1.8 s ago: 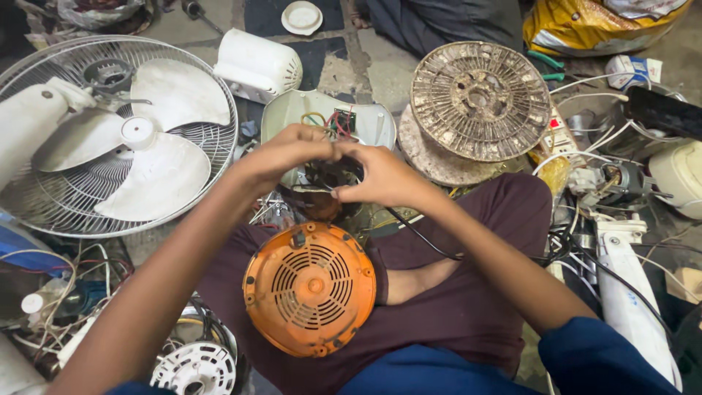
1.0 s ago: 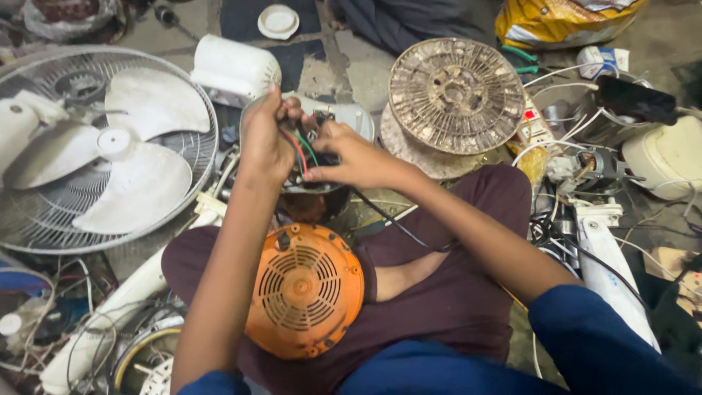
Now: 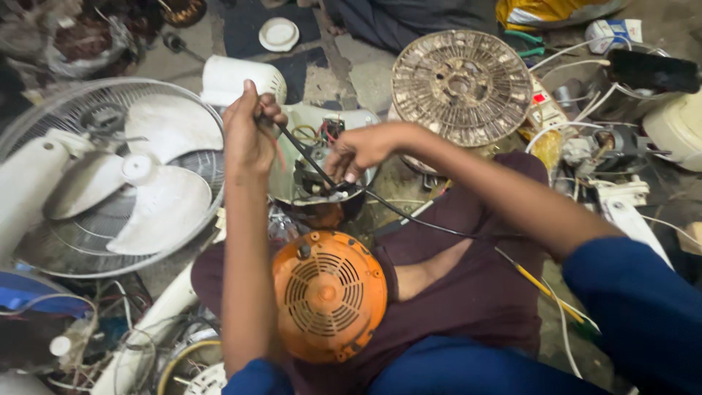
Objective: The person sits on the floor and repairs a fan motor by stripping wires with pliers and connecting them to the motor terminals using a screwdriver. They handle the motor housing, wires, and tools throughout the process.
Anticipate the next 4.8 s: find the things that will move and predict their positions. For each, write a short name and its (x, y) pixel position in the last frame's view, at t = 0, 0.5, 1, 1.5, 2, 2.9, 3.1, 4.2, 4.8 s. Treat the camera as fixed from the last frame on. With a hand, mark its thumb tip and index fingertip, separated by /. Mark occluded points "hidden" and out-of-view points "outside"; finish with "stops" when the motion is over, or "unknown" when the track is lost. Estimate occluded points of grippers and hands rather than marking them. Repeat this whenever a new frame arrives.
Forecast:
black power cord: (335, 184) (363, 187) (364, 187) (368, 192) (357, 177) (366, 175) (368, 167) (373, 181) (442, 216)
left hand: (244, 81)/(256, 92) (262, 125)/(279, 120) (357, 197)/(338, 187) (331, 178)/(330, 175) (323, 180)/(328, 173) (353, 175)/(353, 175) (358, 160)/(356, 169) (378, 198)/(379, 163) (435, 238)/(426, 210)
right hand: (351, 185)/(329, 186) (380, 211)/(386, 201) (373, 196)/(371, 194) (378, 202)/(371, 198) (375, 185)/(374, 165) (371, 184)/(362, 155) (369, 182)/(366, 151) (389, 189)/(382, 194) (460, 221)/(459, 224)

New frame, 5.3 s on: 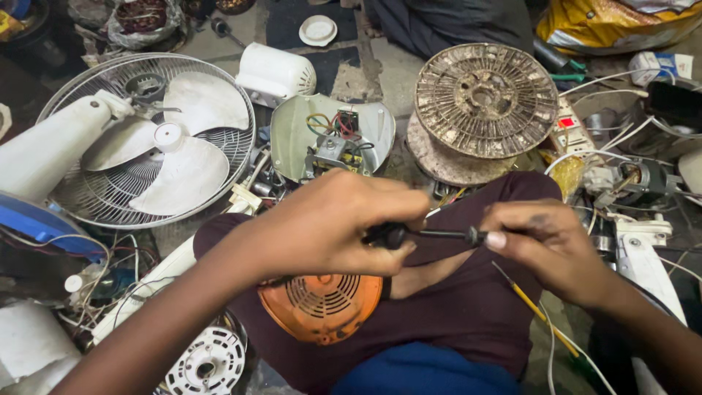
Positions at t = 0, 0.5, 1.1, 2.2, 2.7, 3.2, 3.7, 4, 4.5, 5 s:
black power cord: (444, 234) (482, 209) (500, 306) (379, 175) (393, 164) (391, 165) (392, 172) (390, 173) (388, 170) (368, 168)
left hand: (395, 255)/(402, 229) (377, 216)/(379, 160) (436, 308)/(438, 299) (360, 155)/(365, 148) (386, 167)/(392, 138) (380, 174)/(403, 148) (374, 174)/(392, 160) (375, 173)/(394, 161) (379, 167)/(387, 155) (324, 147)/(316, 151)
right hand: (502, 245)/(497, 244) (549, 234)/(546, 229) (548, 317)/(581, 297) (403, 197)/(397, 190) (404, 183)/(404, 173) (404, 177)/(405, 166) (402, 189)/(401, 176) (400, 188)/(399, 176) (394, 187)/(395, 177) (392, 187)/(393, 178)

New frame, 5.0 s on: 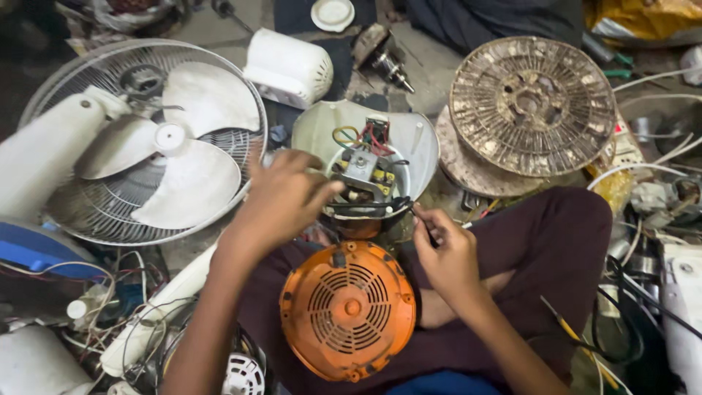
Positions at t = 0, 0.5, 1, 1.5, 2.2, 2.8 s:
left hand: (339, 186)/(329, 186) (328, 148)/(342, 144) (344, 178)/(312, 200) (365, 132)/(365, 127) (344, 125)/(339, 120) (320, 121)/(323, 113)

